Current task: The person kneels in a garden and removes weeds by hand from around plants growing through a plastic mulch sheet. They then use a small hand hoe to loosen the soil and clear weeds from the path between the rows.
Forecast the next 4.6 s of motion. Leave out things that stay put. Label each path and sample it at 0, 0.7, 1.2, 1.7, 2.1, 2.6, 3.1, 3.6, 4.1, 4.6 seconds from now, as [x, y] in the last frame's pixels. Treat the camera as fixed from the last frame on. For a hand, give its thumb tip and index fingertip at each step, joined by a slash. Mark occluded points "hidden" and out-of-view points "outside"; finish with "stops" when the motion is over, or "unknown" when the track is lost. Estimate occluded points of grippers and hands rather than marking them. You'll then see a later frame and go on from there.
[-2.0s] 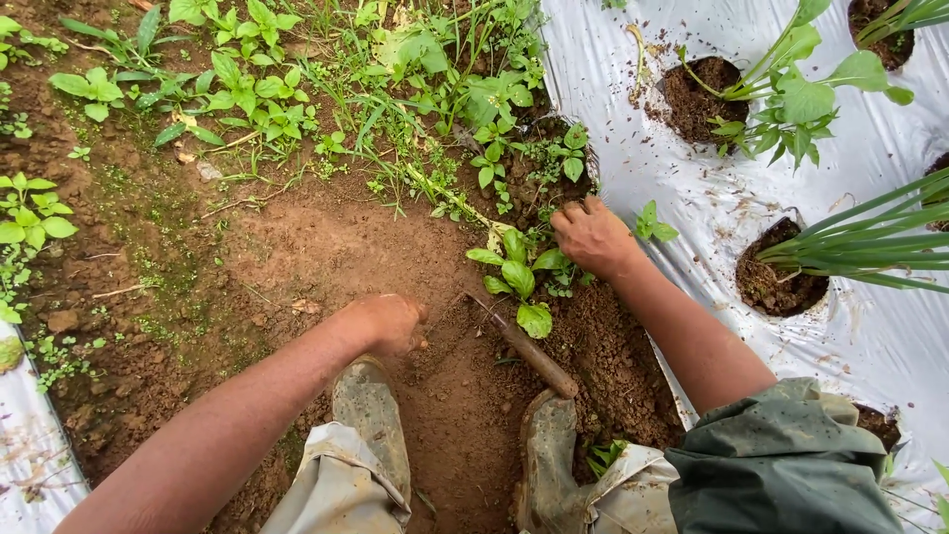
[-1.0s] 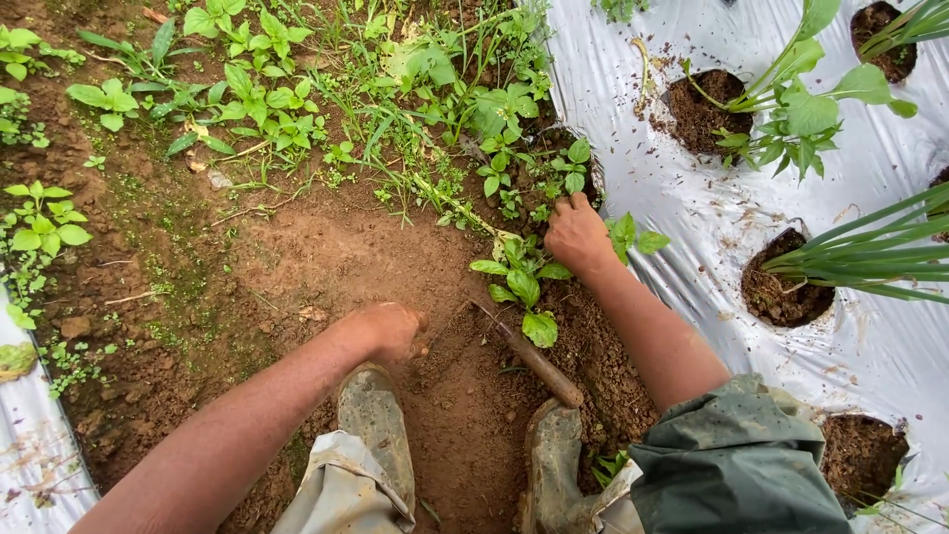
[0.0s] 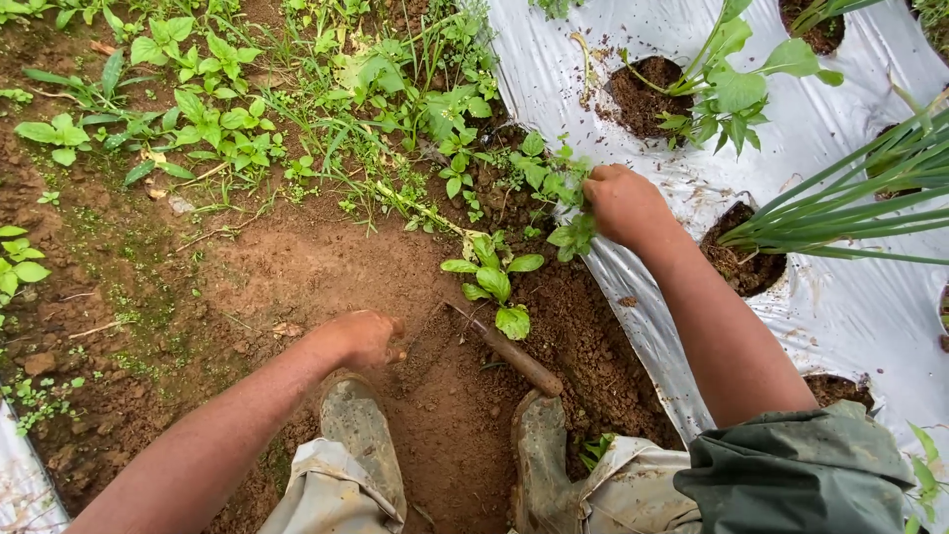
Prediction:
bunch of leafy green weeds: [568, 208] [571, 320] [577, 264] [349, 274] [370, 222] [413, 281] [454, 289] [442, 287] [361, 251] [425, 266]
left hand: [400, 357]/[397, 334] [403, 362]/[400, 341] [401, 365]/[401, 343] [492, 332]/[499, 226] [434, 242]/[460, 235] [466, 278]/[465, 275] [492, 291]/[524, 281] [485, 272]/[498, 246] [414, 242]/[422, 236] [481, 271]/[490, 261]
right hand: [585, 204]/[586, 199] [601, 313]/[603, 317] [609, 285]/[615, 278] [446, 290]/[438, 269] [590, 260]/[580, 230] [619, 245]/[623, 222] stops

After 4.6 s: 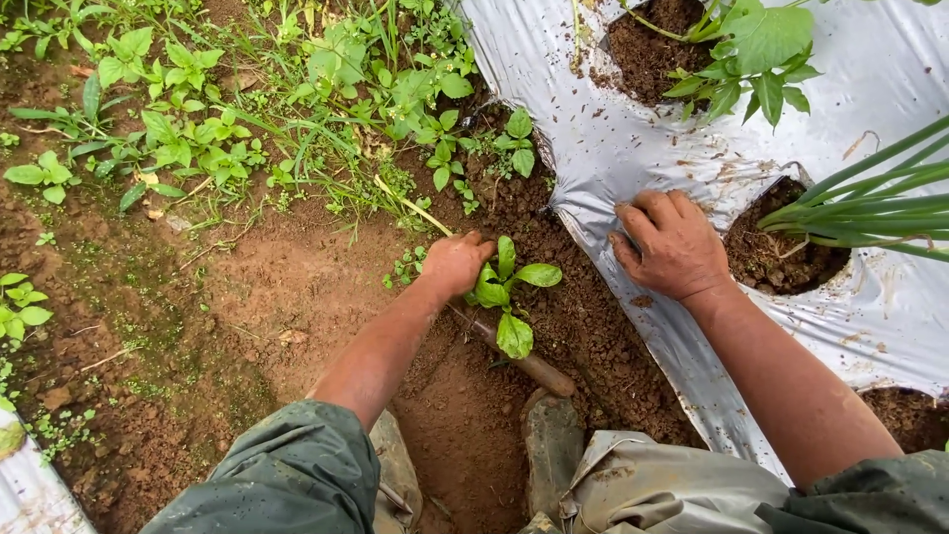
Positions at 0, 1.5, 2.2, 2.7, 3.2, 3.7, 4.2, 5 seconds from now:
bunch of leafy green weeds: [414, 264] [394, 239] [369, 231] [386, 236] [322, 246] [362, 253] [396, 262] [375, 235]
left hand: [474, 265]/[485, 252] [417, 264]/[429, 251] [388, 252]/[382, 240] [435, 245]/[436, 243] [373, 250]/[364, 261] [411, 256]/[419, 240] [439, 273]/[452, 263] [415, 216]/[423, 212]

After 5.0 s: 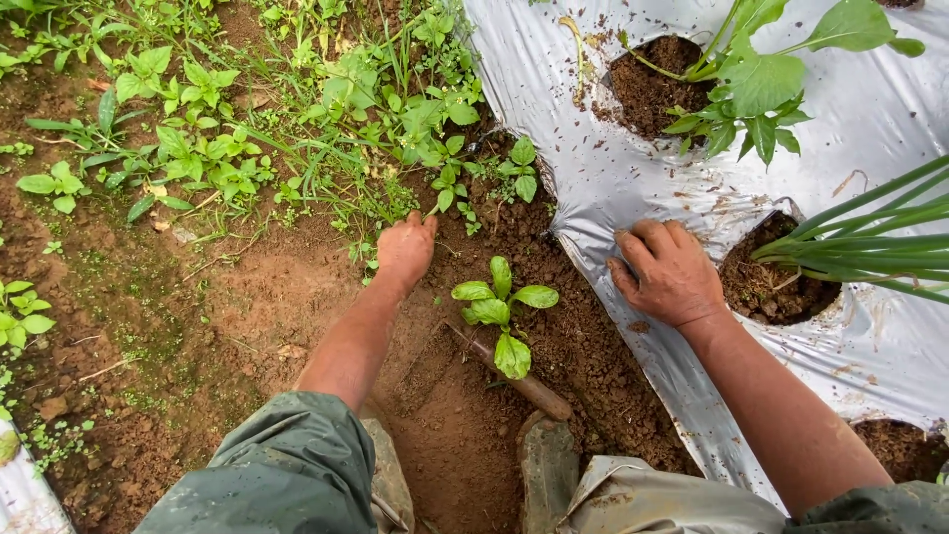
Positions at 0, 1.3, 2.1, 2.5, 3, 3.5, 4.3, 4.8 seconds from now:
bunch of leafy green weeds: [380, 252] [420, 266] [460, 229] [479, 201] [496, 167] [516, 182] [524, 195] [446, 170]
left hand: [420, 234]/[427, 231] [455, 252]/[461, 235] [493, 205]/[476, 186] [495, 191]/[498, 166] [508, 181]/[483, 141] [512, 200]/[516, 185] [528, 210]/[522, 184] [448, 197]/[439, 170]

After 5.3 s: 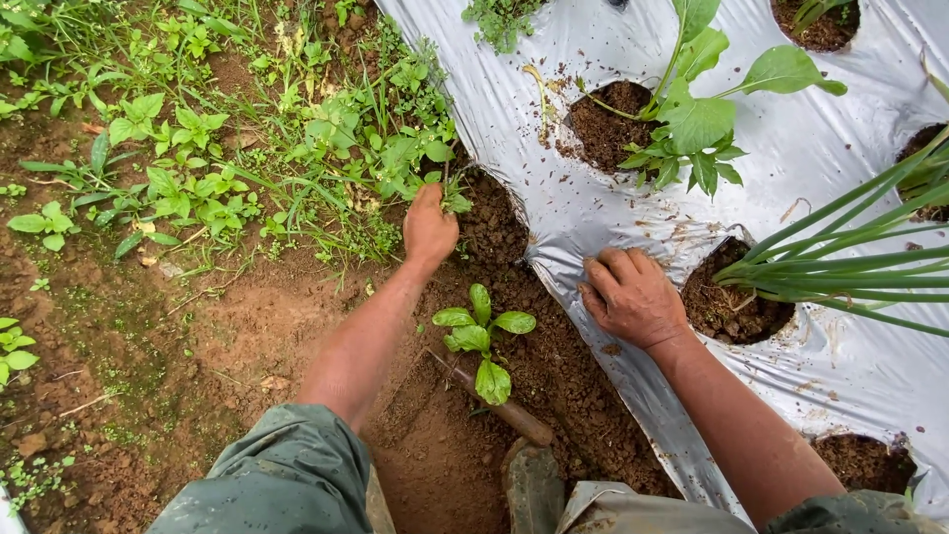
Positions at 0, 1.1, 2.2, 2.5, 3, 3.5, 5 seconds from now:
small hand hoe with wooden handle: [483, 396] [483, 396] [483, 396] [483, 396] [483, 396] [464, 380] [431, 303]
bunch of leafy green weeds: [445, 196] [420, 187] [442, 211] [425, 202] [281, 341] [289, 362] [284, 362]
left hand: [447, 220]/[440, 192] [431, 218]/[427, 193] [455, 229]/[443, 204] [431, 230]/[428, 206] [270, 347]/[293, 328] [309, 386]/[301, 358] [292, 373]/[301, 365]
right hand: [580, 282]/[586, 265] [582, 282]/[587, 264] [580, 282]/[586, 267] [582, 282]/[589, 265] [546, 288]/[560, 254] [477, 416]/[493, 383] [401, 315]/[431, 312]

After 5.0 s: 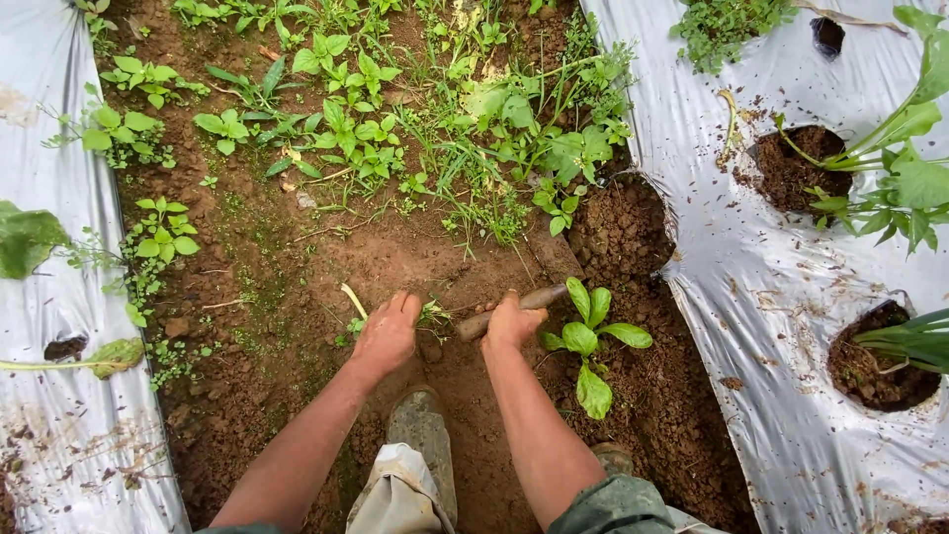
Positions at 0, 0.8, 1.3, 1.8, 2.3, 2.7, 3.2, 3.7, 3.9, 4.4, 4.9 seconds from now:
small hand hoe with wooden handle: [543, 295] [548, 308] [549, 306] [517, 352] [538, 285] [536, 286] [534, 283] [532, 298] [541, 291] [519, 265] [511, 250]
bunch of leafy green weeds: [397, 314] [391, 318] [388, 323] [384, 312] [365, 313] [366, 316] [361, 311] [356, 313] [358, 311] [352, 317] [346, 316]
left hand: [403, 327]/[411, 322] [399, 328]/[409, 319] [398, 332]/[406, 322] [427, 361]/[455, 319] [388, 335]/[404, 321] [384, 328]/[397, 319] [382, 326]/[390, 317] [377, 326]/[388, 318] [379, 324]/[389, 318] [365, 331]/[379, 319] [361, 336]/[374, 319]
right hand: [513, 299]/[536, 304] [519, 316]/[543, 320] [520, 310]/[545, 318] [494, 360]/[511, 362] [504, 292]/[529, 296] [511, 297]/[531, 295] [507, 296]/[522, 295] [510, 308]/[540, 310] [510, 301]/[534, 301] [494, 279]/[518, 277] [488, 271]/[505, 266]

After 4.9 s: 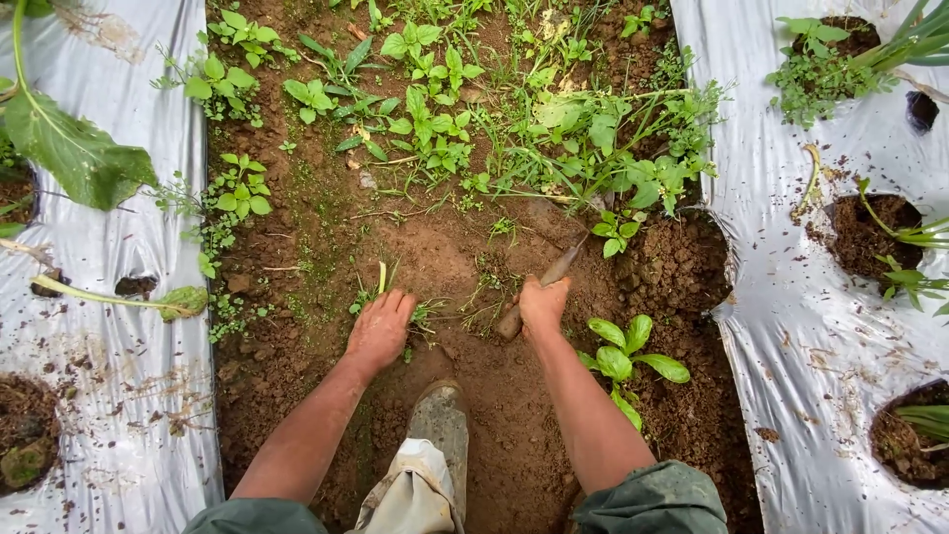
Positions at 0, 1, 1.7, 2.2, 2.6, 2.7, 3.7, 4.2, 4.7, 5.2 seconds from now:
small hand hoe with wooden handle: [559, 264] [585, 280] [573, 269] [575, 265] [584, 271] [579, 276] [586, 259] [568, 313] [528, 306] [587, 323]
bunch of leafy green weeds: [385, 300] [386, 303] [385, 301] [382, 300] [385, 296] [383, 301] [384, 299] [384, 301] [401, 294] [415, 289]
left hand: [397, 322]/[411, 308] [395, 320]/[409, 306] [393, 318]/[409, 306] [392, 320]/[406, 304] [394, 321]/[407, 305] [394, 323]/[406, 305] [393, 319]/[405, 305] [396, 321]/[404, 307] [439, 331]/[470, 300] [452, 326]/[461, 327]
right hand: [534, 281]/[550, 279] [557, 290]/[578, 288] [545, 284]/[562, 280] [545, 272]/[575, 279] [556, 278]/[581, 283] [549, 275]/[574, 282] [560, 272]/[576, 272] [547, 327]/[560, 325] [507, 323]/[522, 318] [555, 331]/[578, 336]

